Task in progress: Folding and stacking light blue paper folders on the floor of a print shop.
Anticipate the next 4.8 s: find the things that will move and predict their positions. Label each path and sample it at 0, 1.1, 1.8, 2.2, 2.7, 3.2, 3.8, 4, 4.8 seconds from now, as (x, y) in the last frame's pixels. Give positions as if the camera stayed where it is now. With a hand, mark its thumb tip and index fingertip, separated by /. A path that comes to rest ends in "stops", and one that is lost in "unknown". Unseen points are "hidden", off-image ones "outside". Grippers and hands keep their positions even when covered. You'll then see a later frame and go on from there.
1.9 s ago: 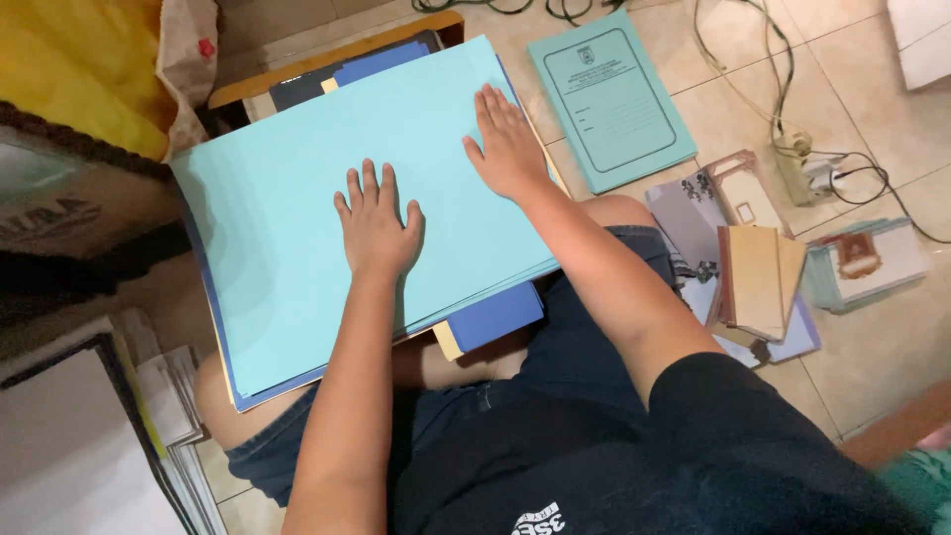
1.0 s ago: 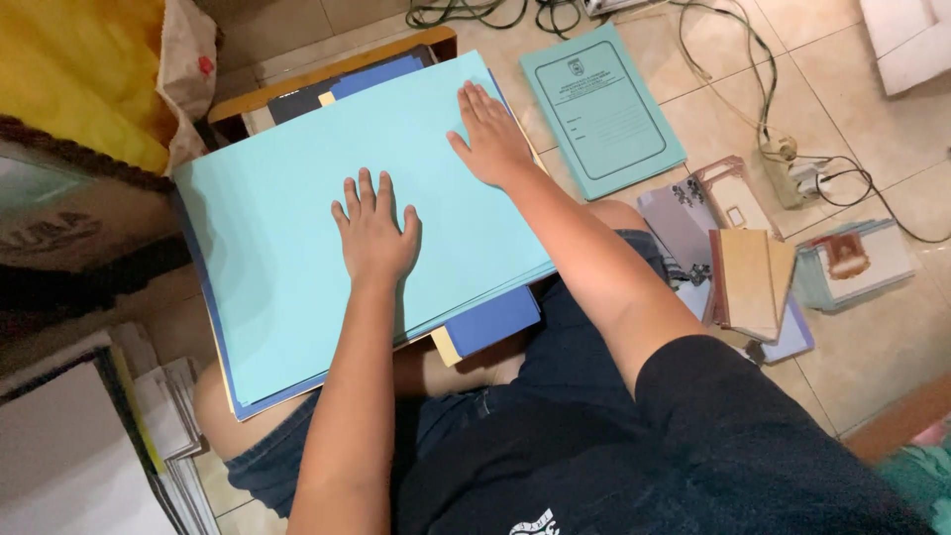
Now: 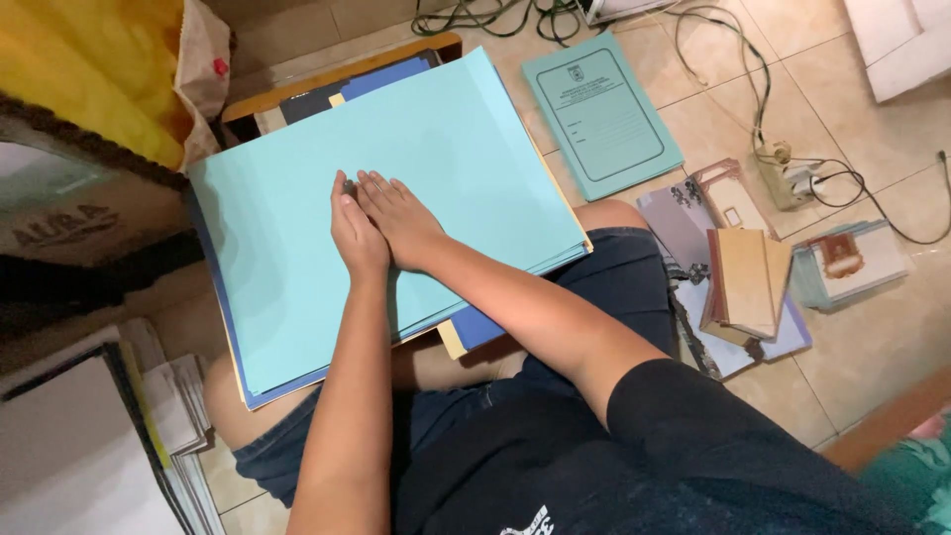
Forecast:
left hand: (345, 200)/(344, 173) (331, 204)/(338, 177) (354, 197)/(346, 177) (384, 198)/(366, 185) (368, 131)/(342, 110) (412, 205)/(382, 179) (412, 202)/(379, 178) stops
right hand: (372, 226)/(355, 190) (396, 277)/(382, 236) (369, 127)/(362, 88) (453, 179)/(454, 146) (453, 191)/(450, 159) (449, 192)/(451, 156) (476, 183)/(492, 141) (492, 210)/(503, 166) (442, 98)/(456, 60)

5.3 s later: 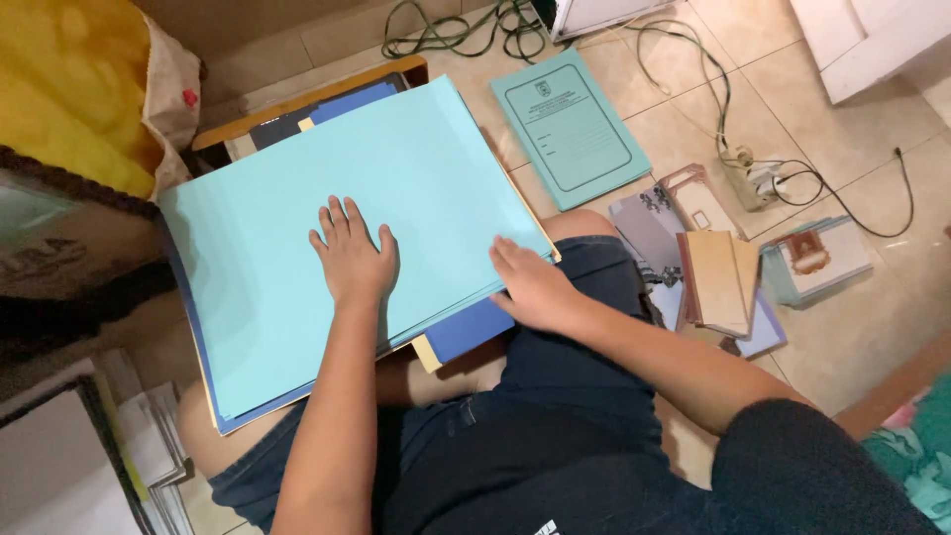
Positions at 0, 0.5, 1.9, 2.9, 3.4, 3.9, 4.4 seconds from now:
right hand: (495, 297)/(493, 250) (492, 422)/(511, 412) (441, 245)/(446, 213) (500, 232)/(514, 188) (574, 173)/(574, 173) (564, 181)/(577, 159) (564, 183)/(578, 161)

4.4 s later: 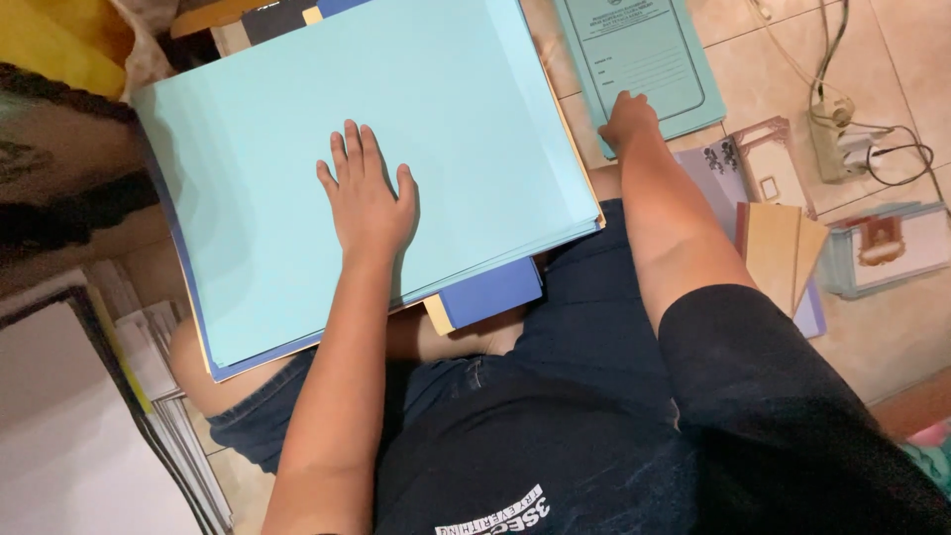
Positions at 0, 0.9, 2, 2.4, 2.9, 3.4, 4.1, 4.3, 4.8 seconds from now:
light blue printed paper folder: (639, 53) (638, 45) (428, 129) (452, 149) (444, 147) (436, 147) (427, 137) (402, 134) (358, 171)
left hand: (401, 172)/(360, 132) (401, 171)/(360, 132) (375, 184)/(375, 177) (386, 203)/(378, 175) (400, 216)/(374, 175) (396, 221)/(366, 175) (397, 219)/(369, 176) (368, 208)/(372, 175) (53, 264)/(96, 198)
right hand: (605, 131)/(625, 107) (625, 111)/(627, 109) (525, 192)/(524, 171) (538, 182)/(548, 138) (533, 180)/(542, 141) (529, 172)/(530, 145) (540, 116)/(507, 115) (456, 163)/(442, 169) (395, 234)/(381, 183)

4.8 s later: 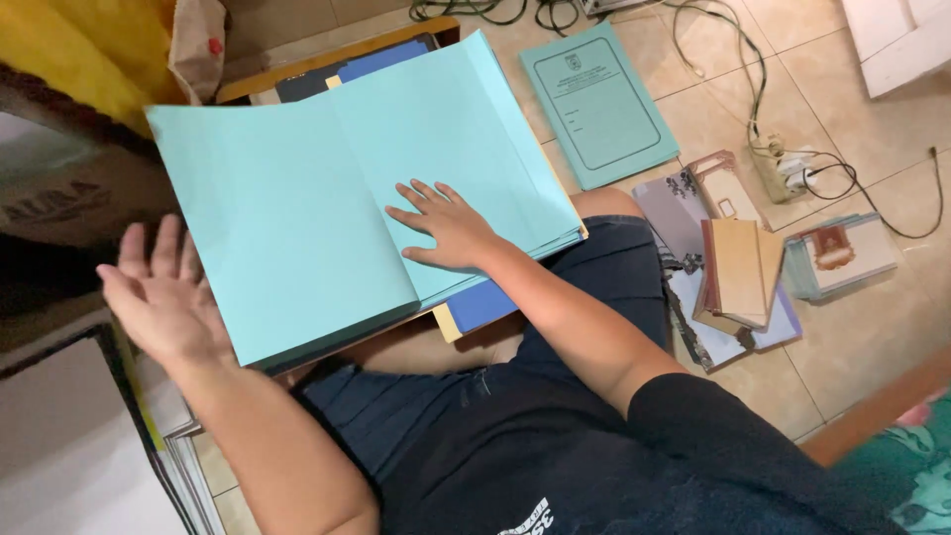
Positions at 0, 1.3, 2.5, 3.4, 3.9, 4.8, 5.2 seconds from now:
left hand: (103, 275)/(140, 221) (381, 161)/(355, 135) (384, 193)/(363, 166) (407, 192)/(367, 166) (387, 196)/(365, 166) (400, 194)/(365, 165) (405, 192)/(371, 165)
right hand: (403, 252)/(389, 207) (438, 206)/(411, 201) (433, 199)/(435, 164) (472, 222)/(474, 181) (448, 154)/(466, 112) (448, 107)/(458, 67) (504, 225)/(515, 182)

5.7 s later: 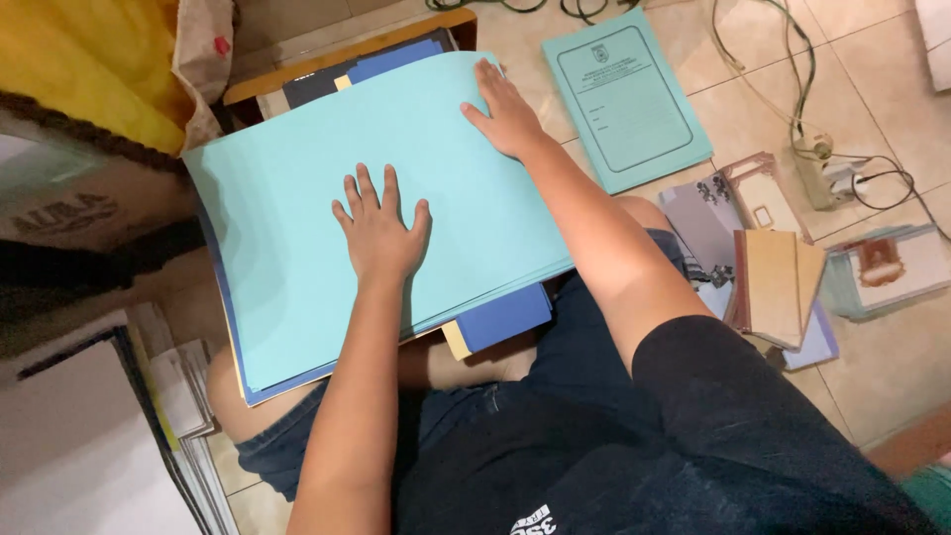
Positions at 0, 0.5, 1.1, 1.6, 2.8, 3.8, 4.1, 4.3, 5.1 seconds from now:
left hand: (424, 202)/(389, 173) (416, 202)/(382, 174) (357, 207)/(330, 178) (352, 208)/(329, 180) (349, 207)/(330, 178) (375, 121)/(342, 94) (398, 189)/(366, 157) (428, 245)/(398, 211) (417, 199)/(399, 168)
right hand: (462, 108)/(480, 68) (520, 232)/(520, 185) (353, 200)/(343, 157) (369, 213)/(361, 168) (364, 179)/(365, 139) (456, 165)/(468, 123) (452, 170)/(465, 127) (448, 172)/(459, 129) (445, 188)/(455, 146)

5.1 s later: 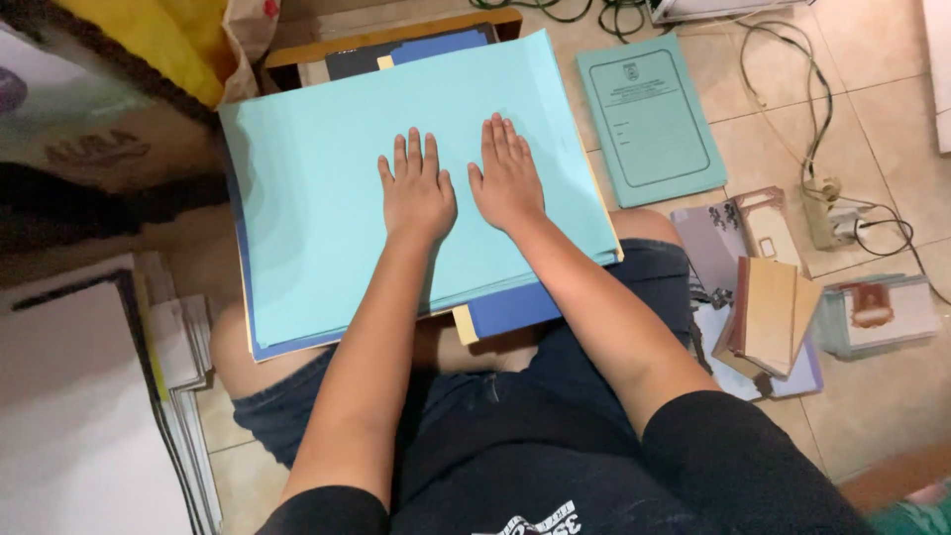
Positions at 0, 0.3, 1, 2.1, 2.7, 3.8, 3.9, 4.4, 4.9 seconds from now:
light blue printed paper folder: (649, 120) (649, 120) (649, 120) (649, 120) (649, 120) (649, 120) (659, 97) stops
left hand: (443, 172)/(428, 140) (443, 169)/(424, 136) (446, 169)/(424, 131) (444, 171)/(424, 132) (446, 152)/(419, 114) (418, 151)/(387, 119) stops
right hand: (472, 165)/(487, 125) (534, 220)/(549, 179) (515, 126)/(530, 86) (513, 153)/(548, 116) (515, 154)/(553, 115) (645, 160)/(642, 159) (644, 167)/(653, 165) (627, 178)/(652, 149) (631, 162)/(639, 151)

